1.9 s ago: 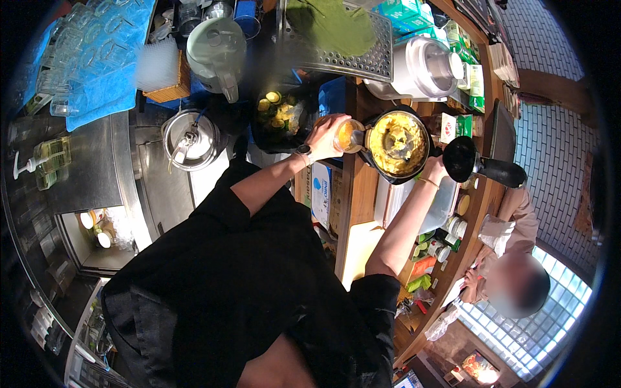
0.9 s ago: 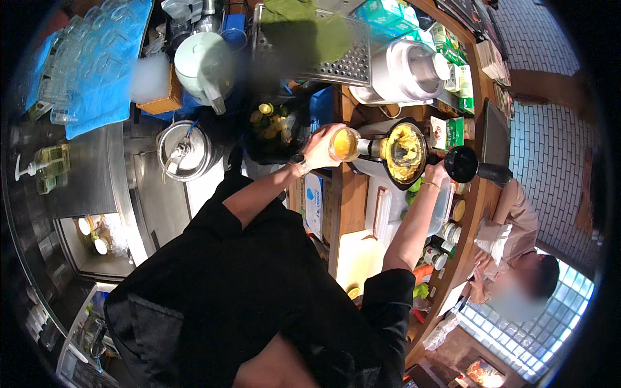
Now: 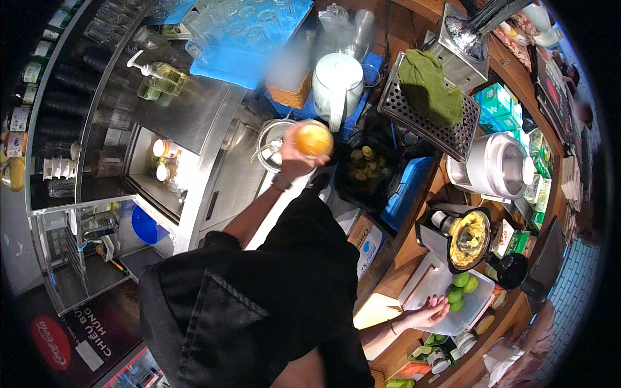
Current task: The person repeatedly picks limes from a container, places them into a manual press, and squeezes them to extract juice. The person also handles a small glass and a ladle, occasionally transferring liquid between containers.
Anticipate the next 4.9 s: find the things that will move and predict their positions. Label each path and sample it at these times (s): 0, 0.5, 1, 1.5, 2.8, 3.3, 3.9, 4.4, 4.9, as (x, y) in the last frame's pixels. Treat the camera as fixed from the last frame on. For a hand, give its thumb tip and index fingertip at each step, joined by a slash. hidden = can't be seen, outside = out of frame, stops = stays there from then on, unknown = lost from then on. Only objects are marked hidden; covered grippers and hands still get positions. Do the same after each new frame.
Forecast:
clear plastic cup of orange juice: (311, 142) (192, 111) (198, 96) stops
green-skinned orange half: hidden (348, 351) (348, 351) (348, 351) (348, 351) (357, 347) (422, 311) (488, 250) (484, 246)
left hand: (326, 159)/(307, 127) (197, 100)/(175, 104) (207, 89)/(172, 104) (309, 188)/(315, 173) (288, 171)/(289, 164) (303, 168)/(308, 158) (408, 302)/(447, 300) (472, 252)/(493, 231) (468, 249)/(493, 230)
right hand: (445, 301)/(448, 303) (467, 258)/(487, 250) (463, 250)/(476, 230) (472, 243)/(480, 229) (408, 164)/(411, 158) (347, 339)/(365, 343) (421, 315)/(426, 297) (490, 291)/(484, 274) (549, 271)/(545, 265)

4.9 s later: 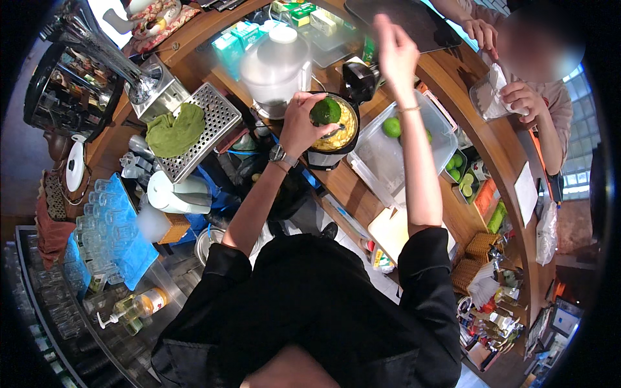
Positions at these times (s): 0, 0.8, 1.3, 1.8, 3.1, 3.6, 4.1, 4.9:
left hand: (336, 125)/(322, 93) (278, 96)/(270, 78) (319, 97)/(316, 83) (316, 98)/(314, 87) (348, 115)/(340, 105) (343, 117)/(339, 107) (343, 116)/(338, 107) (336, 99)/(330, 89)
right hand: (376, 21)/(377, 24) (273, 134)/(280, 127) (271, 141)/(276, 119) (274, 145)/(278, 125) (438, 46)/(433, 42) (454, 139)/(443, 128) (425, 165)/(416, 155) (434, 184)/(427, 171)

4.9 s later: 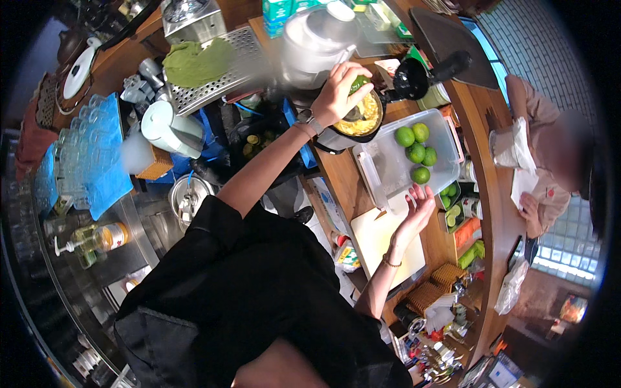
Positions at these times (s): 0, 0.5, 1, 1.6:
left hand: (370, 88)/(367, 76) (253, 144)/(233, 126) (117, 223)/(111, 247) (128, 223)/(108, 236)
right hand: (432, 200)/(426, 186) (406, 168)/(400, 152) (314, 124)/(310, 111) (321, 153)/(326, 142)

